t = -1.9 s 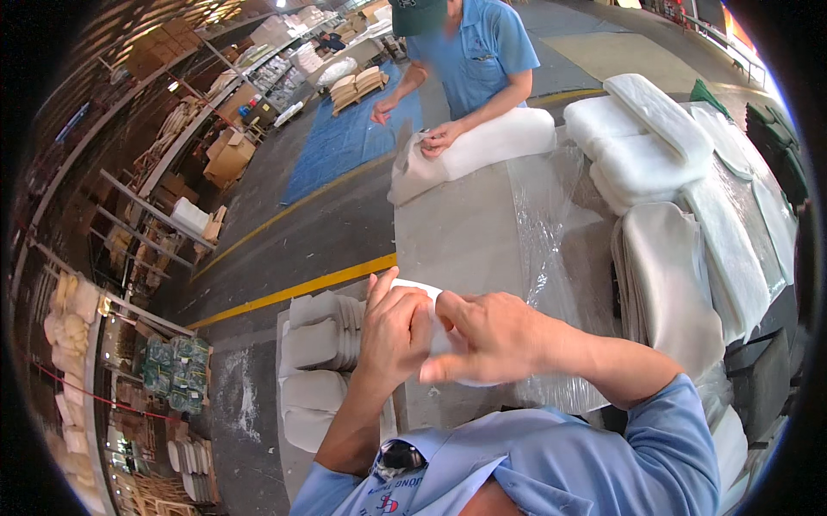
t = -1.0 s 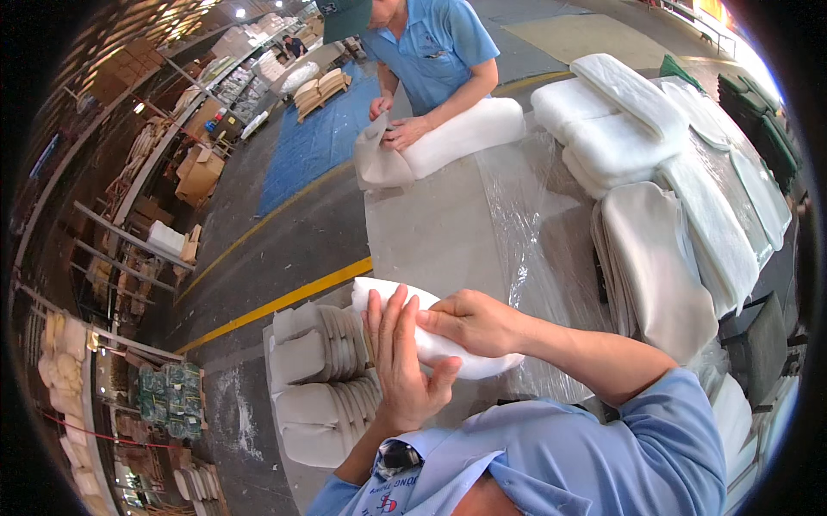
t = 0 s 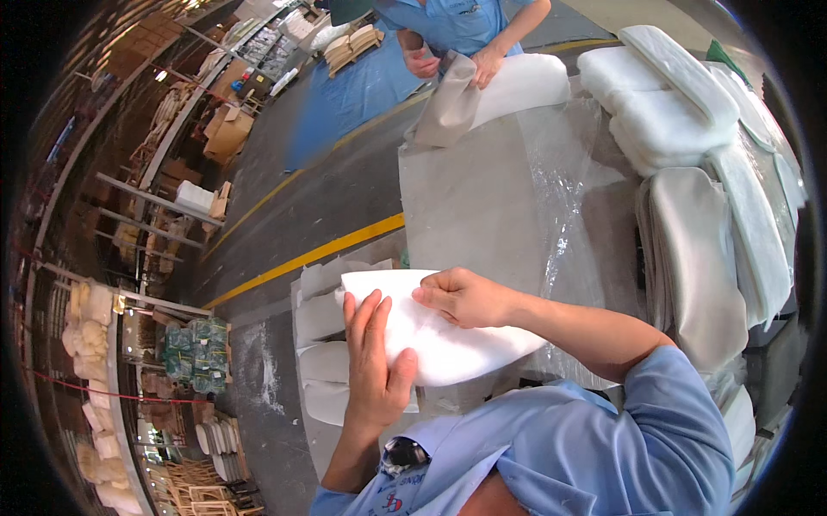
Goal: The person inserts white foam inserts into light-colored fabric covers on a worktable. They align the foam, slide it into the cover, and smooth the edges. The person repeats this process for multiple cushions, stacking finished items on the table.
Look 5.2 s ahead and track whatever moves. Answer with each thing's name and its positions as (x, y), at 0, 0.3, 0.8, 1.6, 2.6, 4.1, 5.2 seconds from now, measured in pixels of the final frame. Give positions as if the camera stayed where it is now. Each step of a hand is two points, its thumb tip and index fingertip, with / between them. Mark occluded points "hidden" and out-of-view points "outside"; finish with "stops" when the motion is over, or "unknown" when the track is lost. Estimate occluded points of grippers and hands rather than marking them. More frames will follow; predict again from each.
white foam cushion insert: (439, 330) (430, 329) (432, 335) (448, 310) (437, 318) (430, 348) (483, 304)
left hand: (410, 353)/(387, 303) (398, 354)/(380, 306) (415, 363)/(378, 307) (439, 349)/(400, 294) (455, 350)/(388, 289) (410, 381)/(403, 344) (421, 240)/(427, 228)
right hand: (414, 301)/(426, 317) (402, 354)/(409, 342) (414, 273)/(420, 277) (477, 268)/(475, 269) (443, 297)/(453, 299) (439, 345)/(443, 338) (482, 299)/(495, 288)

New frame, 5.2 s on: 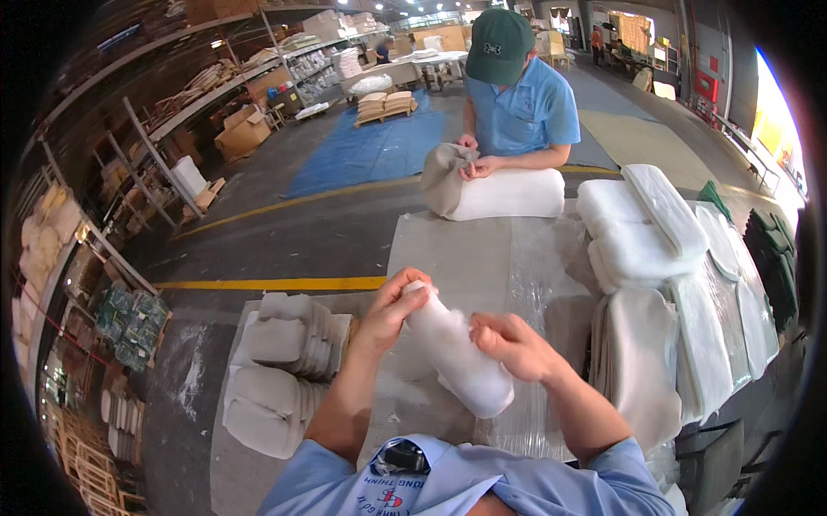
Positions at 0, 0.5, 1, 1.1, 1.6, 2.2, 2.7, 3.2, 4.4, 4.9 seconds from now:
white foam cushion insert: (460, 351) (458, 362) (468, 359) (478, 360) (487, 354) (510, 352) (496, 351) (499, 355) (465, 443) (465, 444)
small white batting scrap: hidden hidden hidden hidden hidden (395, 292) (371, 333) hidden hidden hidden
left hand: (424, 289)/(429, 282) (439, 293)/(450, 297) (451, 268)/(466, 276) (458, 264)/(471, 271) (468, 263)/(475, 269) (381, 276)/(386, 277) (372, 331)/(378, 330) (393, 329)/(400, 324) (406, 394)/(399, 371) (432, 373)/(420, 375)
right hand: (468, 340)/(472, 340) (443, 316)/(451, 345) (500, 239)/(482, 232) (489, 226)/(463, 220) (488, 323)/(498, 256) (556, 331)/(562, 274) (532, 334)/(554, 286) (521, 347)/(556, 298) (535, 476)/(556, 469) (534, 468)/(557, 461)

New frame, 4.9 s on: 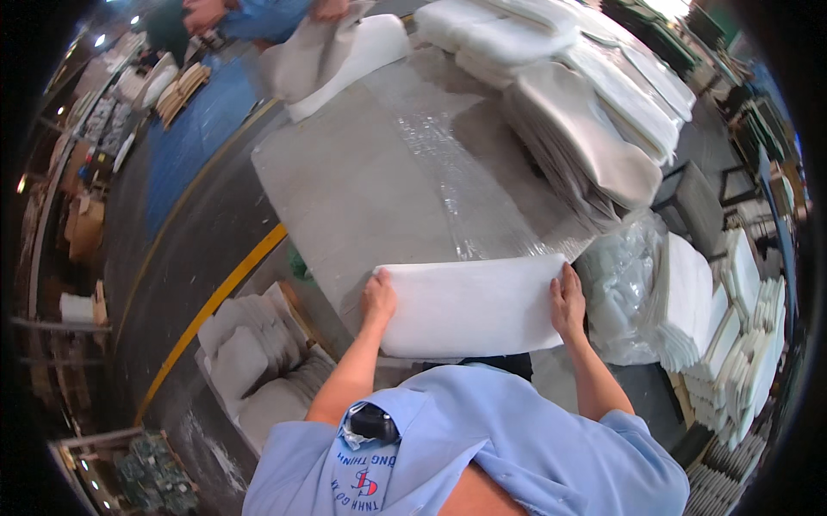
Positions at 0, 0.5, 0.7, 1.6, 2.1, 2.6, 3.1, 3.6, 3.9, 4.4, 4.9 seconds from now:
white foam cushion insert: (470, 307) (472, 302) (467, 304) (464, 309) (465, 308) (465, 308) (467, 309) (468, 304) (464, 305) (467, 302) (433, 186)
left hand: (384, 269)/(374, 281) (351, 259)/(362, 268) (350, 270)/(347, 268) (349, 288)/(371, 292) (334, 300)/(359, 313) (334, 292)/(355, 298) (349, 272)/(368, 281) (354, 262)/(376, 272) (359, 296)/(378, 301) (390, 320)/(396, 306) (391, 318)/(404, 288)
right hand: (552, 278)/(565, 257) (574, 259)/(567, 252) (564, 260)/(562, 253) (569, 252)/(546, 273) (583, 258)/(559, 283) (581, 241)/(564, 262) (564, 234)/(552, 257) (557, 231)/(547, 247) (584, 292)/(558, 299) (525, 330)/(517, 324) (448, 279)/(447, 243)

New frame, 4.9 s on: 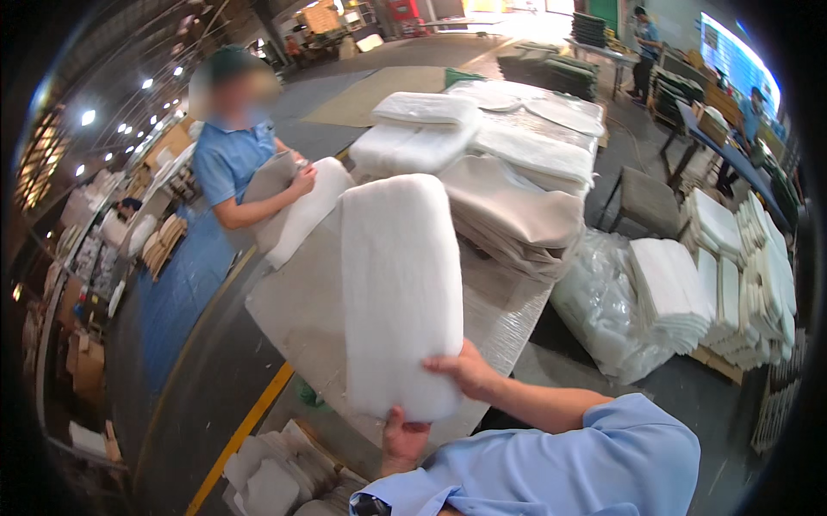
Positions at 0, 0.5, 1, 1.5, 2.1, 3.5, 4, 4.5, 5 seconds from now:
white foam cushion insert: (402, 297) (433, 358) (445, 359) (444, 359) (431, 356) stops
black plastic case: (371, 506) (371, 506) (371, 506) (371, 506) (503, 421) (498, 378) (514, 371) (420, 271) (380, 288)
left hand: (395, 408)/(403, 385) (342, 411)/(343, 405) (363, 417)/(378, 413) (388, 430)/(369, 441) (402, 365)/(380, 367) (523, 389)/(422, 320) (515, 413)/(477, 345) (534, 447)/(514, 410) (477, 413)/(455, 400)
right hand: (428, 362)/(423, 337) (472, 344)/(451, 339) (466, 326)/(450, 328) (463, 303)/(452, 296) (511, 378)/(482, 397) (520, 340)/(471, 371) (566, 342)/(560, 357) (477, 233)/(395, 217) (421, 236)/(360, 226)

